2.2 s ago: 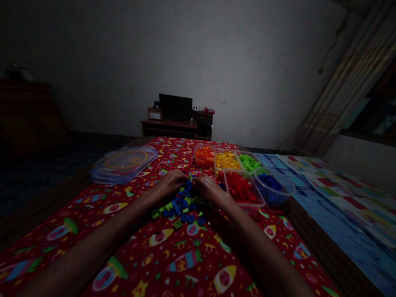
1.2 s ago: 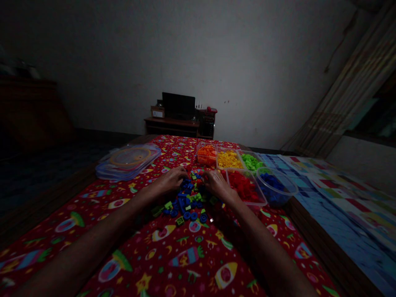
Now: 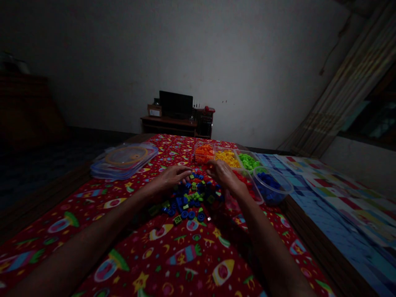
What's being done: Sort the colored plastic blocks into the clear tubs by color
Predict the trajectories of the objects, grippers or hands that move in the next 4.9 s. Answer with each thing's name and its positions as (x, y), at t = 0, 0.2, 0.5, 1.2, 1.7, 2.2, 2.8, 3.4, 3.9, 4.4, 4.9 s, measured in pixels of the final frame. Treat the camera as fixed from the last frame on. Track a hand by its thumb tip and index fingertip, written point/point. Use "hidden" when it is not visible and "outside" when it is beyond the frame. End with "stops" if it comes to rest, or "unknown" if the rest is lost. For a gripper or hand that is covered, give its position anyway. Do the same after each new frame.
red plastic block: (209, 167) (236, 166) hidden hidden hidden hidden hidden hidden hidden hidden hidden
orange plastic block: hidden hidden hidden hidden hidden (194, 173) (204, 171) (205, 152) hidden hidden hidden
left hand: (193, 173)/(195, 173) (185, 170)/(186, 172) (174, 169)/(177, 169) (194, 181)/(197, 185) (187, 182)/(189, 185) (195, 180)/(193, 181) (176, 166)/(179, 164) (179, 169)/(181, 166) (178, 170)/(181, 165) stops
right hand: (208, 171)/(206, 167) (236, 166)/(236, 167) (230, 162)/(227, 163) (202, 184)/(198, 187) (205, 181)/(203, 181) (198, 178)/(193, 177) (205, 171)/(203, 175) (206, 154)/(205, 158) (198, 169)/(196, 169) (189, 168)/(189, 169) (234, 168)/(232, 170)

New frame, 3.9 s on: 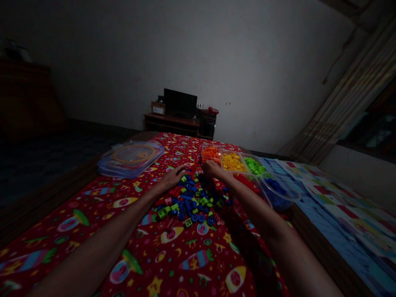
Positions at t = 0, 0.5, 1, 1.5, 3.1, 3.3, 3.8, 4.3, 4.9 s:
bunch of blue blocks: hidden hidden hidden (205, 184) (266, 167) hidden hidden hidden hidden
left hand: (186, 171)/(188, 166) (182, 169)/(186, 165) (184, 170)/(187, 166) (188, 182)/(193, 181) (182, 194)/(187, 192) (181, 194)/(186, 193) (188, 192)/(191, 188) (182, 197)/(185, 195) (187, 193)/(186, 194)
right hand: (205, 171)/(202, 170) (196, 170)/(195, 170) (242, 172)/(239, 174) (211, 190)/(205, 187) (266, 170)/(262, 168) (270, 172)/(268, 167) (198, 195)/(196, 191) (206, 189)/(204, 191) (200, 196)/(196, 194)

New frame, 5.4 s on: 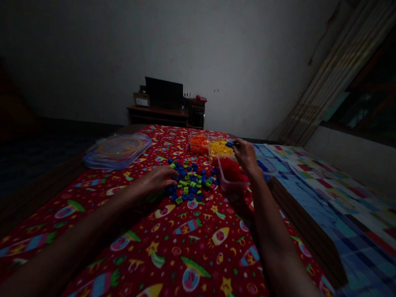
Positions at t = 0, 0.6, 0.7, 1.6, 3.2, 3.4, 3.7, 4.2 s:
left hand: (176, 182)/(178, 178) (171, 191)/(177, 186) (170, 189)/(176, 186) (181, 176)/(183, 174) unknown
right hand: (233, 148)/(230, 145) (222, 153)/(218, 153) (200, 169)/(196, 172) (181, 179)/(180, 174) (227, 150)/(225, 149) (225, 151)/(223, 150) (201, 164)/(196, 161) (181, 184)/(179, 182)

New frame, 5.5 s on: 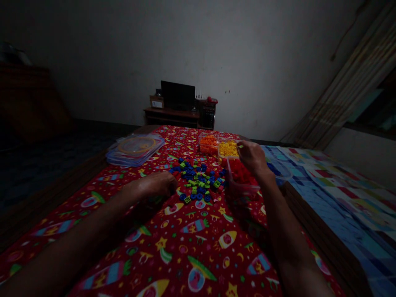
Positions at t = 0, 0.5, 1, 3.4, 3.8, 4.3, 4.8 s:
bunch of green blocks: hidden hidden hidden hidden (193, 182) (194, 178) (253, 150)
left hand: (168, 192)/(173, 192) (172, 181)/(175, 183) (190, 177)/(187, 181) (188, 187)/(186, 189) (184, 191)/(189, 188) stops
right hand: (237, 149)/(234, 148) (179, 202)/(176, 201) (187, 182)/(183, 177) (200, 191)/(197, 191) (199, 193)/(193, 190) (198, 188)/(196, 187) (253, 151)/(249, 151)

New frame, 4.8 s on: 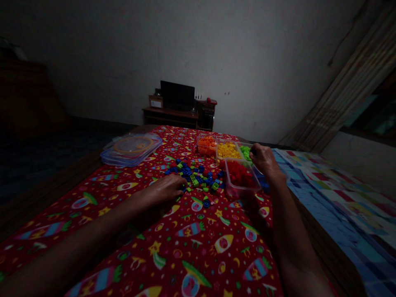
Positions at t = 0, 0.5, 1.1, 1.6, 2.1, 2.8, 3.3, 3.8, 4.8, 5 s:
red plastic block: hidden hidden hidden hidden hidden hidden hidden hidden (211, 167) (224, 156)
left hand: (181, 191)/(186, 189) (186, 189)/(187, 187) (173, 170)/(173, 165) (184, 173)/(185, 168) (167, 208)/(185, 186) (166, 207)/(179, 190) (185, 182)/(189, 180) (182, 182)/(189, 184) (187, 170)/(187, 171) (177, 168)/(180, 167)
right hand: (251, 153)/(247, 153) (257, 146)/(254, 147) (196, 183)/(201, 174) (205, 178)/(200, 173) (206, 197)/(198, 183) (216, 183)/(210, 183) (215, 170)/(212, 174) (210, 173)/(210, 178) (210, 171)/(209, 172) (225, 156)/(224, 154)

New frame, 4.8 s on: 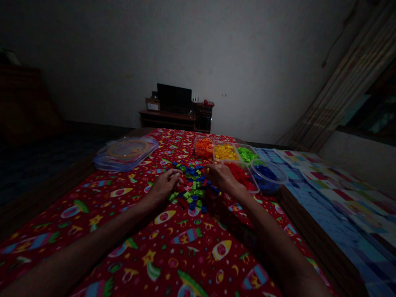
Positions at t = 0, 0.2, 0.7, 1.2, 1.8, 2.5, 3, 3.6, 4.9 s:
red plastic block: (207, 170) (221, 158) hidden hidden hidden hidden hidden hidden hidden
bunch of green blocks: hidden hidden hidden hidden hidden (193, 184) (185, 182) (237, 151) hidden
left hand: (182, 173)/(183, 175) (173, 172)/(176, 170) (176, 178)/(178, 175) (182, 183)/(186, 178) (179, 181)/(182, 180) (174, 197)/(180, 194) (182, 183)/(179, 185) (174, 178)/(177, 179) (169, 172)/(171, 167)
right hand: (207, 174)/(206, 175) (222, 158)/(220, 156) (213, 166)/(211, 170) (200, 180)/(197, 182) (192, 186)/(189, 185) (201, 183)/(193, 182) (183, 188)/(182, 185) (236, 153)/(237, 157) (204, 174)/(204, 180)

